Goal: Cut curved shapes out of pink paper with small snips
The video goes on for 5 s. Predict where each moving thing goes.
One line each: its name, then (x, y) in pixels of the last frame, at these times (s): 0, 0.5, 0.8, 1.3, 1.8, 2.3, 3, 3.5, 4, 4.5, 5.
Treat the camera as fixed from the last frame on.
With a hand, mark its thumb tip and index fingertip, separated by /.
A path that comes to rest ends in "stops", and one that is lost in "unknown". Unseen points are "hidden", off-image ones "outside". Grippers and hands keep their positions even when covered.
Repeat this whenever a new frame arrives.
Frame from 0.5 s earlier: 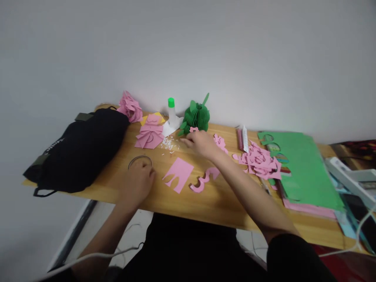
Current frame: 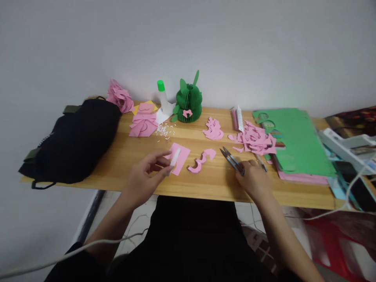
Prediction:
wavy pink paper cutout: (199, 163) (199, 163) (199, 163) (199, 163) (199, 163) (199, 163) (199, 163) (199, 163) (199, 163) (202, 155) (203, 157)
roll of white double-sided tape: (174, 160) (195, 170) (197, 172) (203, 168) (203, 166) (203, 166) (160, 150) (138, 157) stops
blue-handled snips: (233, 161) (231, 159) (241, 157) (224, 157) (220, 156) (221, 157) (238, 155) (237, 160) (240, 163) stops
small piece of white tape: hidden hidden hidden hidden hidden hidden hidden hidden (199, 156) (211, 158) (204, 155)
left hand: (171, 166)/(169, 154) (195, 176)/(195, 165) (201, 165)/(197, 157) (210, 162)/(208, 154) (209, 159)/(209, 152) (210, 161)/(210, 153) (165, 155)/(164, 147) (165, 152)/(164, 149) (199, 158)/(200, 156) (198, 160)/(203, 159) (200, 163)/(203, 161)
right hand: (238, 170)/(239, 168) (238, 170)/(238, 163) (244, 169)/(237, 168) (234, 158)/(237, 179) (229, 157)/(240, 176) (229, 156)/(244, 176) (235, 154)/(238, 160) (232, 158)/(237, 157) (202, 157)/(200, 158) (212, 157)/(212, 161) (206, 155)/(204, 158)

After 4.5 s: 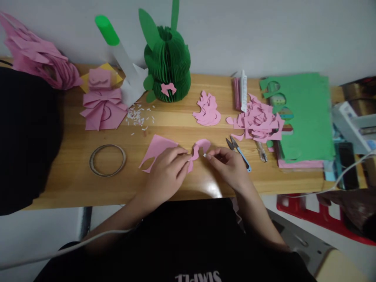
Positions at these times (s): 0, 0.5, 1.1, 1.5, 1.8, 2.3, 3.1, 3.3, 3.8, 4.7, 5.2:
wavy pink paper cutout: (193, 157) (193, 151) (194, 149) (196, 145) (197, 145) (203, 154) (202, 157) (203, 157) stops
small piece of white tape: (205, 155) (196, 148) hidden hidden hidden hidden hidden hidden hidden hidden hidden
left hand: (188, 161)/(194, 158) (191, 160)/(195, 155) (191, 159)/(195, 148) (192, 156)/(195, 148) (193, 153)/(195, 148) (192, 156)/(195, 150) (194, 154)/(193, 152) stops
right hand: (206, 156)/(206, 158) (199, 148)/(196, 151) (199, 149)/(197, 152) (204, 148)/(202, 151) (210, 156)/(206, 158) (375, 169)/(354, 166) (331, 164)/(352, 153) (330, 165)/(351, 155) (345, 171)/(341, 167) (348, 189)/(342, 178) (350, 186)/(344, 175)

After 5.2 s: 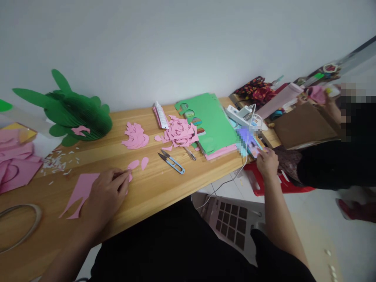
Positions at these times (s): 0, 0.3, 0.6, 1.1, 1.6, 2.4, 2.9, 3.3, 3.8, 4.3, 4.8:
wavy pink paper cutout: (130, 177) (130, 177) (130, 177) (130, 179) (130, 179) (128, 181) (125, 184) (132, 178) (132, 199) (134, 206) (155, 176)
small piece of white tape: hidden hidden hidden hidden hidden hidden hidden (132, 173) (129, 183) (123, 188) (146, 169)
left hand: (127, 178)/(131, 176) (128, 177)/(131, 175) (127, 178)/(131, 176) (130, 181)/(131, 173) (131, 181)/(131, 174) (127, 175)/(131, 173) (124, 181)/(123, 181) (132, 181)/(131, 180) (129, 196)/(126, 195) (121, 187)/(125, 188) (144, 168)/(146, 174)
right hand: (258, 154)/(254, 148) (256, 150)/(253, 143) (254, 145)/(252, 140) (256, 145)/(252, 140) (235, 151)/(229, 149) (159, 178)/(157, 176) (160, 177)/(156, 176) (147, 179)/(143, 177) (129, 188)/(131, 187) (117, 196)/(126, 192) (148, 169)/(152, 172)

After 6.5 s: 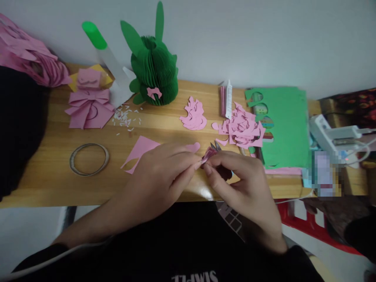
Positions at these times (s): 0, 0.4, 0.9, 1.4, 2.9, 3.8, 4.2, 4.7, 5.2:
wavy pink paper cutout: (209, 156) (209, 156) (210, 158) (210, 160) (144, 133) (141, 161) (195, 191) (157, 189) (139, 197)
small piece of white tape: (203, 161) (203, 161) (205, 164) (205, 166) (138, 142) (135, 169) (160, 157) (174, 150) hidden
left hand: (193, 163)/(200, 165) (192, 164)/(202, 168) (194, 167)/(200, 168) (195, 167)/(203, 169) (120, 144)/(136, 151) (112, 176)/(127, 183) (175, 215)/(181, 208) (143, 187)/(143, 192) (109, 185)/(113, 196)
right hand: (207, 168)/(206, 179) (208, 167)/(208, 180) (208, 170)/(210, 182) (208, 171)/(210, 182) (139, 148)/(144, 156) (143, 177)/(145, 190) (192, 202)/(188, 207) (173, 152)/(173, 157) (130, 104)/(141, 133)

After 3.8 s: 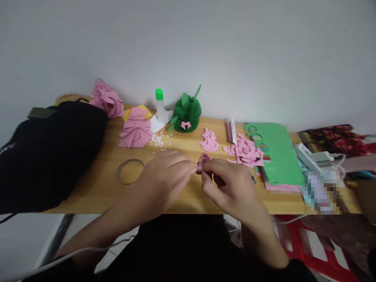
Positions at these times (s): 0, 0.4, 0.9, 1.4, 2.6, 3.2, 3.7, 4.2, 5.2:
wavy pink paper cutout: (203, 163) (232, 185) (195, 193) (192, 192) (203, 189) (207, 184) (204, 190) stops
small pink paper petal: (216, 163) (216, 163) (216, 163) (216, 163) (216, 163) (216, 166) (219, 176) (212, 177) (209, 176)
left hand: (193, 169)/(192, 178) (227, 196)/(225, 197) (188, 189)/(183, 195) (178, 180)/(175, 191) (199, 171)/(202, 176) (209, 191)/(209, 188) (203, 199)/(204, 198) (204, 198)/(206, 189) (203, 197)/(205, 190)
right hand: (203, 174)/(202, 183) (230, 194)/(225, 201) (200, 166)/(199, 171) (179, 132)/(178, 151) (220, 169)/(216, 163) (216, 168)/(218, 166) (216, 178)/(216, 180) (210, 178)/(211, 180) (207, 177)/(207, 179)

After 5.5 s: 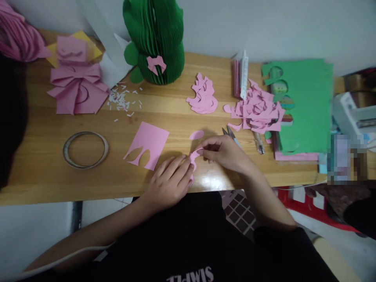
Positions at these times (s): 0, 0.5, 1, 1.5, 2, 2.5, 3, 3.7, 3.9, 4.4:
wavy pink paper cutout: (192, 168) (193, 170) (192, 171) (190, 172) (188, 172) (167, 172) (192, 178) (186, 181) stops
roll of white double-sided tape: (86, 150) (86, 150) (86, 150) (86, 150) (86, 150) (86, 150) (86, 150) (179, 176) (190, 189) (195, 194)
small pink paper petal: (197, 153) (198, 154) (197, 152) (196, 152) (196, 153) (190, 160) (196, 161) hidden hidden hidden
left hand: (191, 176)/(194, 166) (191, 177)/(195, 165) (191, 179)/(195, 166) (189, 181)/(192, 168) (189, 188)/(191, 174) (150, 179)/(159, 174) (172, 187)/(176, 182) (163, 216)/(163, 213) (181, 228)/(191, 204) (189, 238)/(203, 229)
right hand: (197, 152)/(195, 153) (198, 154)/(197, 155) (201, 142)/(202, 147) (203, 140)/(200, 132) (201, 136)/(201, 136) (203, 182)/(200, 181) (187, 170)/(195, 171) (183, 209)/(182, 180) (196, 202)/(191, 190) (199, 203)/(193, 190)

